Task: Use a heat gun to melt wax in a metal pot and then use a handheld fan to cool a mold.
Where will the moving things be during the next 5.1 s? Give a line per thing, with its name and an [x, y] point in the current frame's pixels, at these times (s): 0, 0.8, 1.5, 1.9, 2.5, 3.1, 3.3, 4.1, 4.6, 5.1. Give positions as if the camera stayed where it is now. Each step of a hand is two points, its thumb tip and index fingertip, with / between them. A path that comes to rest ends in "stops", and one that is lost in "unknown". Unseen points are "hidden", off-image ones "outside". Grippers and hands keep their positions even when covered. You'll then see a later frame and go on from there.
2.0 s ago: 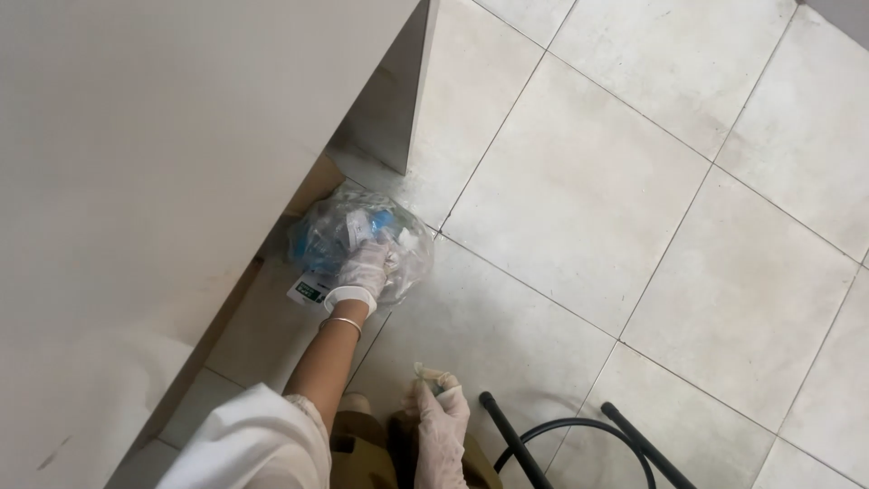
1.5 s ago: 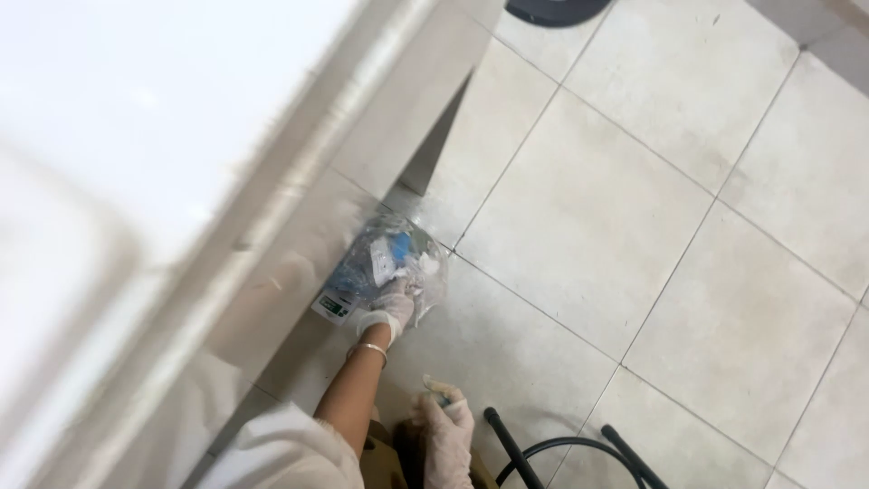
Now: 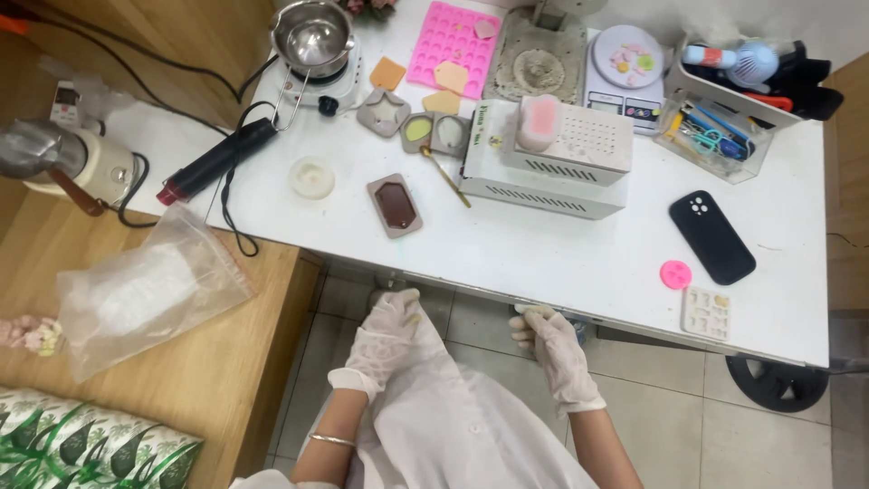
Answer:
grey rectangular mold with brown wax: [394, 205] [396, 226] [397, 221] [399, 218] [395, 226] stops
light blue handheld fan: [740, 61] [740, 61] [740, 61] [740, 61] [740, 61] [740, 61] [740, 61] [740, 61] [733, 82] [770, 91]
left hand: [415, 316]/[415, 295] [374, 210]/[375, 197] [374, 206]/[377, 206] [371, 214]/[374, 214] [361, 237]/[359, 228] [371, 258]/[367, 239] [364, 262]/[357, 242] [359, 266]/[347, 244] [358, 259]/[333, 256] [377, 268]/[350, 243]
right hand: [533, 313]/[521, 310] [434, 255]/[429, 255] [437, 234]/[423, 236] [440, 220]/[428, 223] [475, 238]/[461, 240] [638, 272]/[635, 271] [663, 261]/[674, 260] [683, 124]/[686, 139] [707, 69]/[728, 82] [742, 81]/[740, 93]

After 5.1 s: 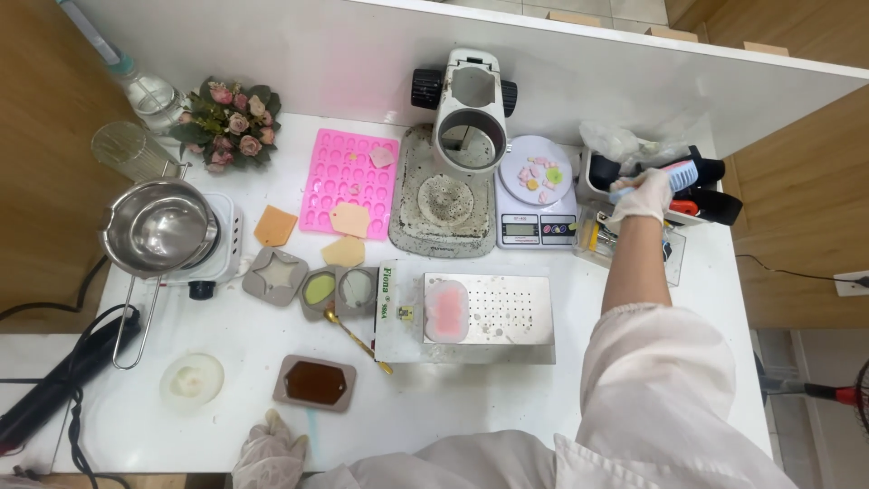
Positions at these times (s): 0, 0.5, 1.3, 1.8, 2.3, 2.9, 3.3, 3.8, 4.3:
light blue handheld fan: [665, 179] [574, 336] outside outside outside outside outside [314, 460] [351, 480]
left hand: [305, 438]/[268, 411] [316, 461]/[283, 442] outside/[304, 474] outside/[299, 461] outside/[296, 469] outside/[310, 477] outside/[302, 473] outside/[282, 462] outside/[279, 462]
right hand: [639, 174]/[639, 181] [569, 356]/[541, 323] outside outside outside outside outside outside/[360, 460] outside/[390, 484]

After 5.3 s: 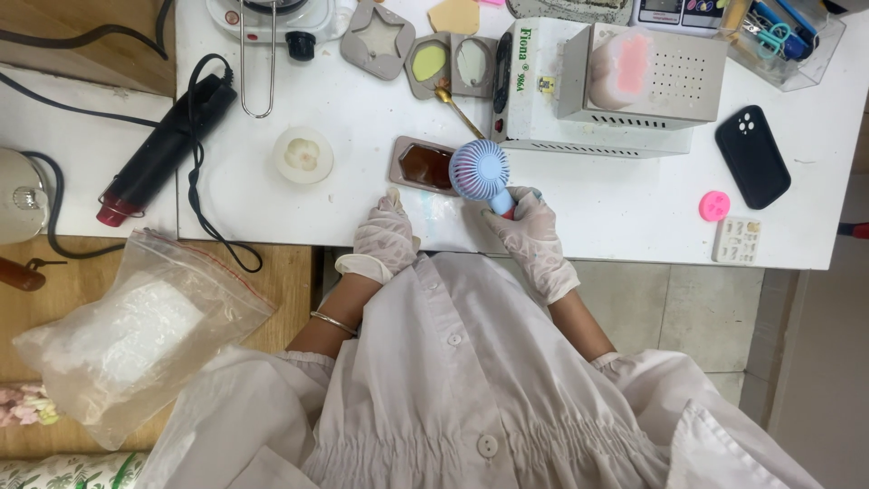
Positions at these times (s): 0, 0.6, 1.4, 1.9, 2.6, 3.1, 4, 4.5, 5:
light blue handheld fan: [485, 178] [437, 173] [429, 180] [438, 176] [481, 193] [486, 209] [422, 201] [430, 175] [474, 194]
left hand: [415, 238]/[386, 196] [413, 239]/[387, 204] [412, 241]/[385, 203] [414, 242]/[387, 209] [415, 244]/[390, 207] [414, 243]/[386, 196] [414, 243]/[399, 232] [413, 243]/[389, 203] [414, 247]/[387, 198]
right hand: [483, 216]/[501, 198] [446, 206]/[461, 180] [440, 210]/[455, 186] [444, 213]/[461, 190] [480, 228]/[499, 210] [482, 241]/[501, 221] [444, 227]/[449, 196] [437, 205]/[451, 184] [473, 226]/[489, 209]

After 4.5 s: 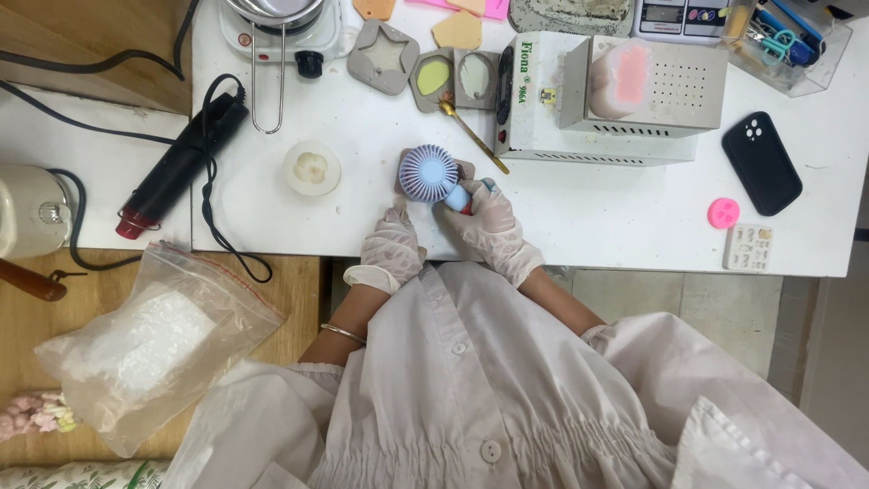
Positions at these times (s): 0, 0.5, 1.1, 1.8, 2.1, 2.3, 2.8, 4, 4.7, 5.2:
light blue handheld fan: [436, 181] [480, 199] [432, 204] [451, 179] [479, 193] [479, 211] [431, 198] [426, 196] [474, 213] [431, 197]
left hand: [421, 248]/[396, 209] [422, 252]/[394, 204] [422, 251]/[401, 229] [420, 252]/[395, 215] [420, 251]/[392, 210] [419, 251]/[394, 209] [419, 250]/[398, 217] [421, 253]/[398, 215] [420, 254]/[398, 217] [419, 252]/[398, 223]
right hand: [443, 210]/[457, 189] [479, 231]/[495, 214] [444, 231]/[455, 205] [452, 212]/[469, 192] [477, 226]/[495, 209] [482, 241]/[497, 220] [442, 226]/[452, 201] [437, 225]/[448, 200] [480, 239]/[490, 217] [444, 223]/[452, 202]

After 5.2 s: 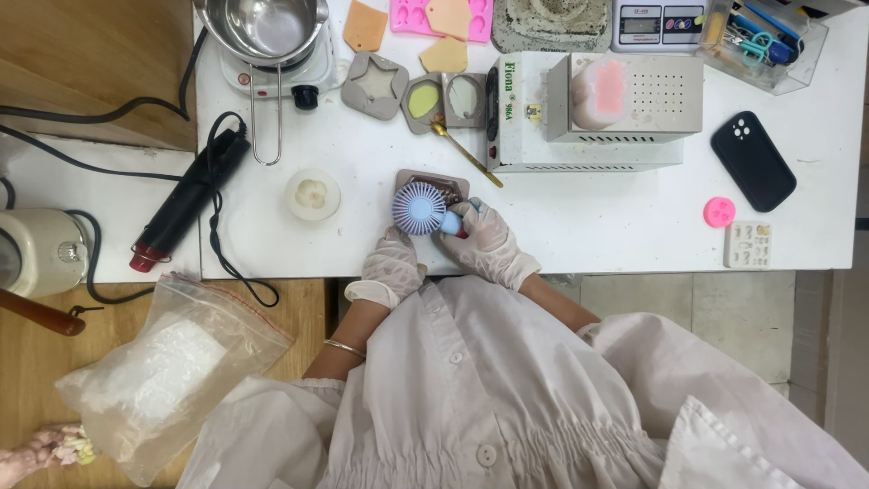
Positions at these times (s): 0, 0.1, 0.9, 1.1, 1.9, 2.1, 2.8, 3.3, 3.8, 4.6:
light blue handheld fan: [428, 212] [435, 205] [457, 241] [445, 228] [468, 205] [475, 211] [452, 196] [460, 201] [429, 210] [441, 197]
left hand: [421, 266]/[400, 239] [421, 267]/[399, 237] [421, 266]/[395, 229] [423, 265]/[398, 226] [421, 266]/[395, 226] [420, 266]/[394, 226] [423, 266]/[398, 232] [421, 266]/[395, 222] [421, 263]/[401, 233] [420, 261]/[396, 230]
right hand: [441, 236]/[449, 215] [446, 231]/[457, 210] [472, 262]/[479, 236] [455, 253]/[463, 225] [473, 231]/[483, 216] [477, 236]/[488, 221] [458, 222]/[470, 208] [467, 227]/[478, 211] [441, 237]/[450, 216] [450, 225]/[458, 206]

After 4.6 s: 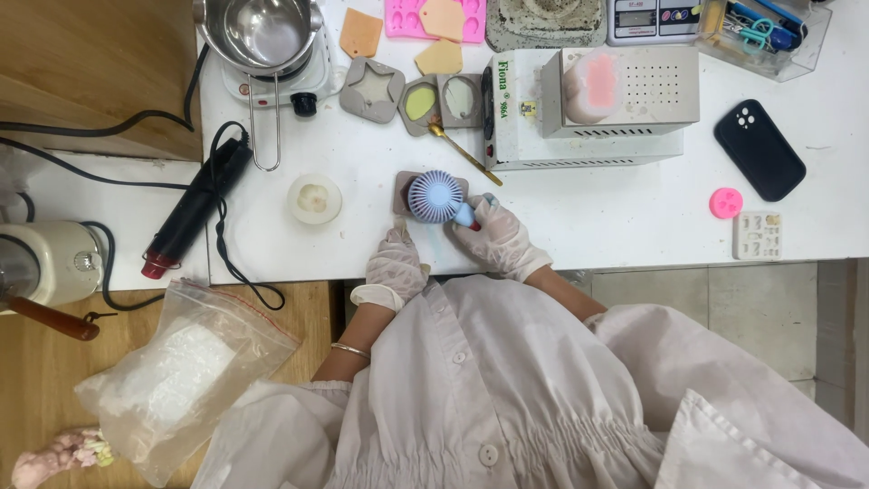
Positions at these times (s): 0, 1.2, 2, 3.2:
light blue handheld fan: [443, 202] [433, 186] [471, 193] [459, 176]
beige wax tag: [441, 19] [441, 19] [441, 19] outside
left hand: [425, 266]/[401, 236] [418, 262]/[405, 225] [455, 50]/[450, 14] outside
right hand: [452, 230]/[460, 211] [448, 210]/[455, 187] [482, 218]/[491, 190] [468, 201]/[474, 174]

